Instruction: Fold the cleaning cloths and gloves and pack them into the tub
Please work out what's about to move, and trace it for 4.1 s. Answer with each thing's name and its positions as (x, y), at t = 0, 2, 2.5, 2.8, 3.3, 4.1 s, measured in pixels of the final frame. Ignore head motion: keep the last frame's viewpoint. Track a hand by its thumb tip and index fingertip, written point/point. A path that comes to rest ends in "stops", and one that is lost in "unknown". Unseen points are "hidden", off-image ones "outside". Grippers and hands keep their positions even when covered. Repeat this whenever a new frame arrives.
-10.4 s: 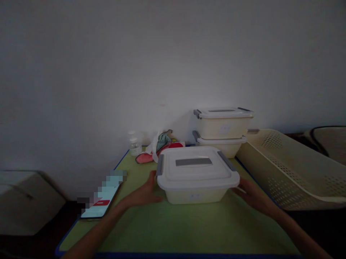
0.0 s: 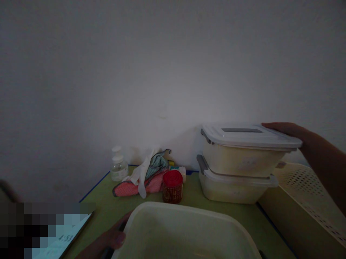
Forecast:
cream plastic tub: hidden outside outside outside outside (275, 256)

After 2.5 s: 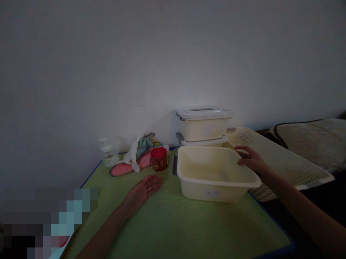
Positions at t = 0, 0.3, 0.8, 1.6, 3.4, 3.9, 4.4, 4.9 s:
left hand: (148, 177)/(156, 176) (149, 178)/(157, 178) (152, 178)/(157, 178) (153, 180)/(157, 179) (195, 202)/(188, 175) (195, 195)/(189, 172) (180, 185)/(182, 165) (177, 184)/(182, 167)
right hand: (238, 160)/(236, 149) (237, 154)/(239, 148) (243, 172)/(241, 172) (227, 179)/(223, 178) (269, 170)/(268, 170) (254, 171)/(257, 171) (252, 186)/(258, 172) (251, 188)/(255, 171)

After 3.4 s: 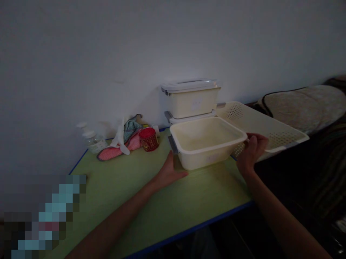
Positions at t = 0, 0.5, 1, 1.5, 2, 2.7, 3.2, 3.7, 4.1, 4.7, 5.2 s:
left hand: (186, 173)/(179, 150) (185, 166)/(179, 148) (169, 159)/(171, 141) (166, 158)/(171, 143) (167, 158)/(172, 143) (179, 163)/(172, 145) (186, 168)/(171, 151) (188, 168)/(179, 155) (186, 166)/(181, 150) (185, 164)/(181, 151) (180, 159)/(181, 157)
right hand: (255, 135)/(253, 136) (240, 139)/(243, 138) (238, 151)/(244, 138) (237, 152)/(241, 138) (237, 152)/(241, 138) (235, 146)/(240, 138) (230, 148)/(238, 142) (228, 146)/(239, 141) (231, 146)/(243, 141) (232, 144)/(243, 138) (253, 148)/(263, 148)

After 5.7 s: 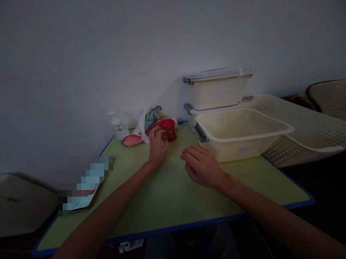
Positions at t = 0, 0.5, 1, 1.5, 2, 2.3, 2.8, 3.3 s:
pink cleaning cloth: (137, 139) (137, 139) (134, 143) (147, 148) (154, 151) (153, 154) stops
teal cloth and white gloves bunch: (149, 120) (149, 120) (147, 131) (156, 133) (161, 129) (153, 128) (137, 107) (157, 121)
left hand: (166, 139)/(167, 131) (159, 137)/(157, 126) (159, 138)/(156, 138) (170, 142)/(168, 136) (161, 138)/(160, 135) (152, 128)/(151, 127) (136, 112)/(135, 109) (147, 119)/(139, 112)
right hand: (189, 159)/(183, 162) (167, 153)/(162, 151) (164, 152)/(162, 143) (169, 148)/(171, 143) (169, 150)/(162, 143) (169, 153)/(164, 150) (170, 153)/(166, 149) (170, 154)/(167, 149)

